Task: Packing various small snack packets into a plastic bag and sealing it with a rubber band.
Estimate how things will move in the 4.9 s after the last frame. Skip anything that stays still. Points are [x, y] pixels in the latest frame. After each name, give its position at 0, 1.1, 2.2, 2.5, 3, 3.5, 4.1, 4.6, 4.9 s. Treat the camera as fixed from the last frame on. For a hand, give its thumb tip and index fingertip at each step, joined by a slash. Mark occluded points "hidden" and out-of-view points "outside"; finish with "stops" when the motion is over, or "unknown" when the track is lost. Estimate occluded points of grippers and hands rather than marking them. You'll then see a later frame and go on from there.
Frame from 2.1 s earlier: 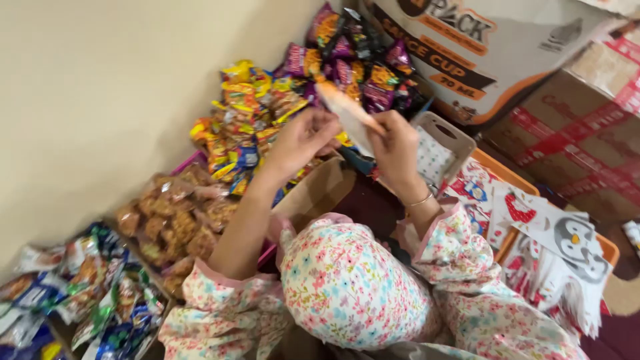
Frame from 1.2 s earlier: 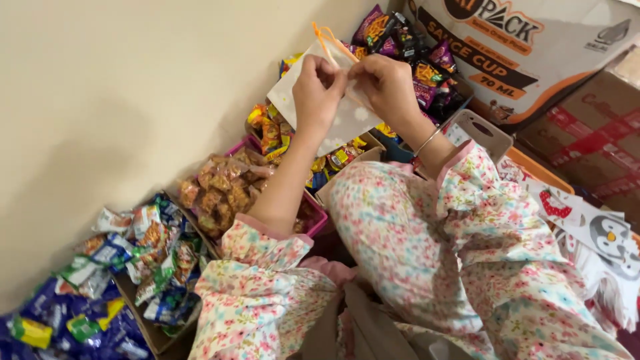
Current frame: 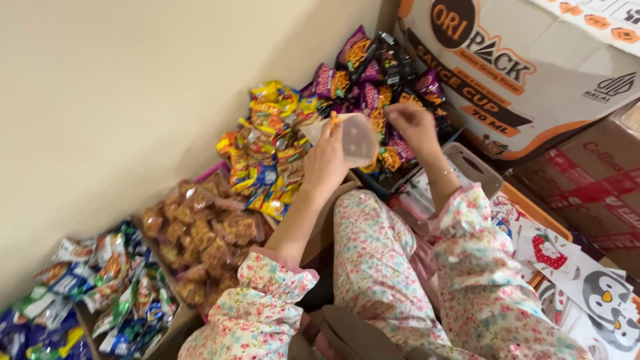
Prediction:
translucent drawstring bag with orange cord: [348, 139] [369, 131] [339, 111] [336, 117] [367, 114] [365, 122] [260, 152] [245, 164] [248, 166]
purple Twistko snack packet: hidden [419, 98] [373, 113] [371, 121] hidden hidden hidden hidden hidden
left hand: [340, 158]/[341, 123] [357, 134]/[362, 110] [361, 129]/[363, 97] [368, 139]/[370, 103] [386, 139]/[401, 104] [354, 143]/[365, 118] [233, 153]/[229, 139] [225, 169]/[221, 151] [237, 172]/[228, 149]
right hand: [390, 117]/[385, 109] [415, 113]/[453, 94] [386, 135]/[380, 109] [375, 150]/[377, 132] [384, 127]/[387, 119] [357, 136]/[356, 124] [304, 104]/[298, 101] [274, 144]/[271, 122] [268, 124]/[279, 106]

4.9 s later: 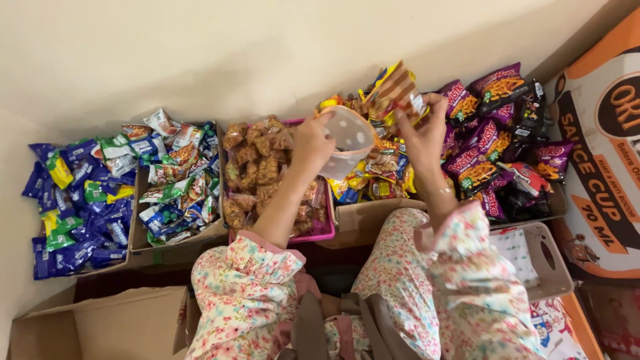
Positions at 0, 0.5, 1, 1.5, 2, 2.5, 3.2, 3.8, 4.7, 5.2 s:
translucent drawstring bag with orange cord: [345, 140] [339, 152] [310, 179] [285, 180] [233, 181] [227, 189] [116, 205] [127, 205] [143, 204] [138, 202]
yellow Migelas packet: [393, 93] hidden hidden hidden hidden hidden [109, 207] [120, 208] hidden hidden
left hand: [332, 140]/[338, 115] [334, 165]/[341, 125] [316, 192]/[316, 152] [290, 184]/[290, 150] [236, 183]/[227, 150] [208, 188]/[210, 165] [99, 221]/[73, 194] [106, 220]/[87, 195] [120, 212]/[104, 188] [127, 212]/[106, 186]
right hand: [395, 115]/[417, 104] [351, 150]/[331, 141] [332, 166]/[324, 159] [300, 187]/[299, 181] [248, 202]/[246, 171] [237, 186]/[218, 183] [222, 196]/[208, 184] [200, 204]/[208, 182] [129, 191]/[121, 164] [142, 214]/[142, 205]

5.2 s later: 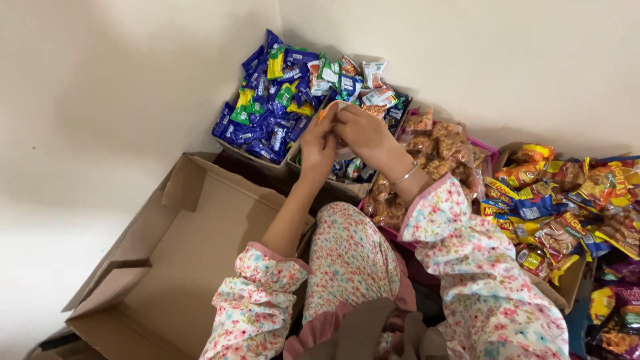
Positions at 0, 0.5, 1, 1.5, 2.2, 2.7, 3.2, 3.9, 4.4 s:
translucent drawstring bag with orange cord: [340, 130] [332, 128] [318, 126] [293, 131] [281, 126] [285, 126] [291, 131] [362, 192] [388, 218]
green and white snack packet: [344, 118] [335, 122] [318, 120] [292, 130] [281, 124] [285, 125] hidden hidden [390, 220]
small blue snack packet: hidden hidden hidden hidden hidden hidden [290, 130] [360, 180] [389, 205]
left hand: [330, 133]/[338, 103] [319, 135]/[325, 99] [275, 148]/[279, 144] [271, 159]/[272, 154] [268, 151]/[267, 141] [242, 131]/[246, 131] [283, 129]/[282, 121] [334, 178]/[347, 162] [368, 200]/[369, 191]
right hand: [330, 140]/[335, 133] [345, 122]/[340, 110] [340, 120]/[326, 111] [316, 129]/[301, 116] [302, 119]/[285, 106] [307, 125]/[290, 107] [309, 130]/[294, 111] [373, 187]/[367, 165] [408, 221]/[413, 214]

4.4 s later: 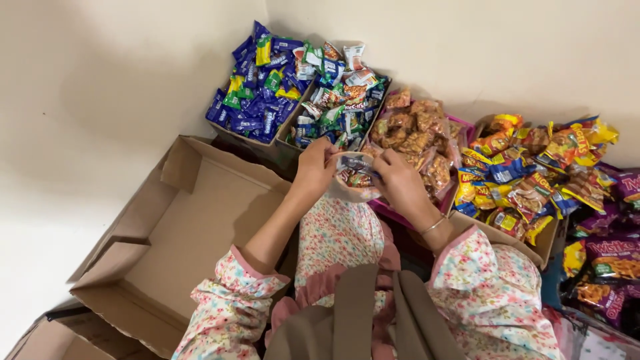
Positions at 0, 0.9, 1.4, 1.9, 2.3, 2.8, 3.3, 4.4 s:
translucent drawstring bag with orange cord: [354, 177] [344, 174] [356, 168] [363, 176] [359, 185] [351, 193] [387, 201] outside
left hand: [335, 162]/[336, 153] [324, 160]/[320, 157] [324, 164]/[324, 157] [313, 126]/[318, 132] [281, 144]/[283, 149] [323, 201]/[317, 197] [387, 164]/[392, 164] outside
right hand: [372, 179]/[374, 171] [368, 191]/[363, 163] [395, 169]/[394, 152] [430, 138]/[419, 148] [440, 153]/[436, 168] [386, 206]/[389, 198] [427, 179]/[423, 183] outside

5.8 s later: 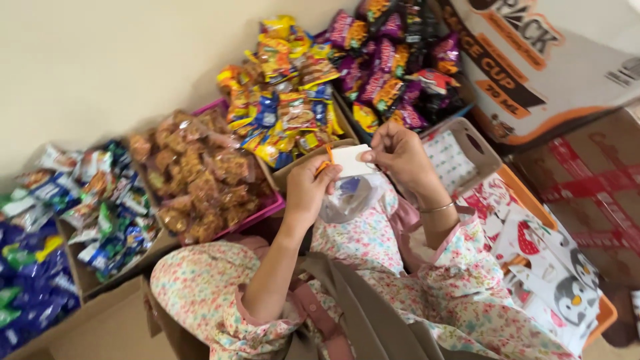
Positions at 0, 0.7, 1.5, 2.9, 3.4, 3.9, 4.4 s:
translucent drawstring bag with orange cord: [352, 195] [328, 205] [349, 185] [353, 182] [363, 180] [356, 182] [354, 188]
blue and white gift tag: [352, 160] [366, 144] [372, 132] hidden [356, 197] [354, 191] [368, 199]
left hand: [340, 166]/[341, 161] [330, 167]/[330, 171] [357, 152]/[355, 154] [355, 154]/[359, 155] [355, 157]/[356, 158] [356, 149]/[357, 151] [352, 153]/[354, 155]
right hand: [360, 158]/[370, 144] [400, 135]/[393, 141] [354, 158]/[350, 146] [364, 145]/[359, 144] [363, 147]/[364, 135] [347, 152]/[357, 146] [362, 147]/[363, 148]

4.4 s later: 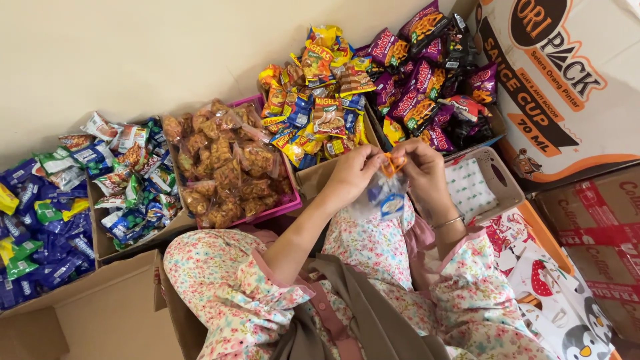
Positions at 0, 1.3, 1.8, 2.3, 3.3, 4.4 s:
translucent drawstring bag with orange cord: [380, 192] [372, 193] [360, 186] [349, 185] [43, 291] [77, 309]
blue and white gift tag: [392, 205] [378, 198] [375, 199] [354, 203] [48, 303] [61, 310]
left hand: [383, 159]/[384, 160] [383, 159]/[379, 156] [373, 171]/[364, 155] [352, 188]/[349, 180] [2, 308]/outside [23, 333]/[16, 336]
right hand: [395, 153]/[395, 155] [380, 167]/[383, 159] [444, 130]/[444, 127] [432, 131]/[431, 127] [291, 186]/[293, 173] [310, 188]/[309, 174]

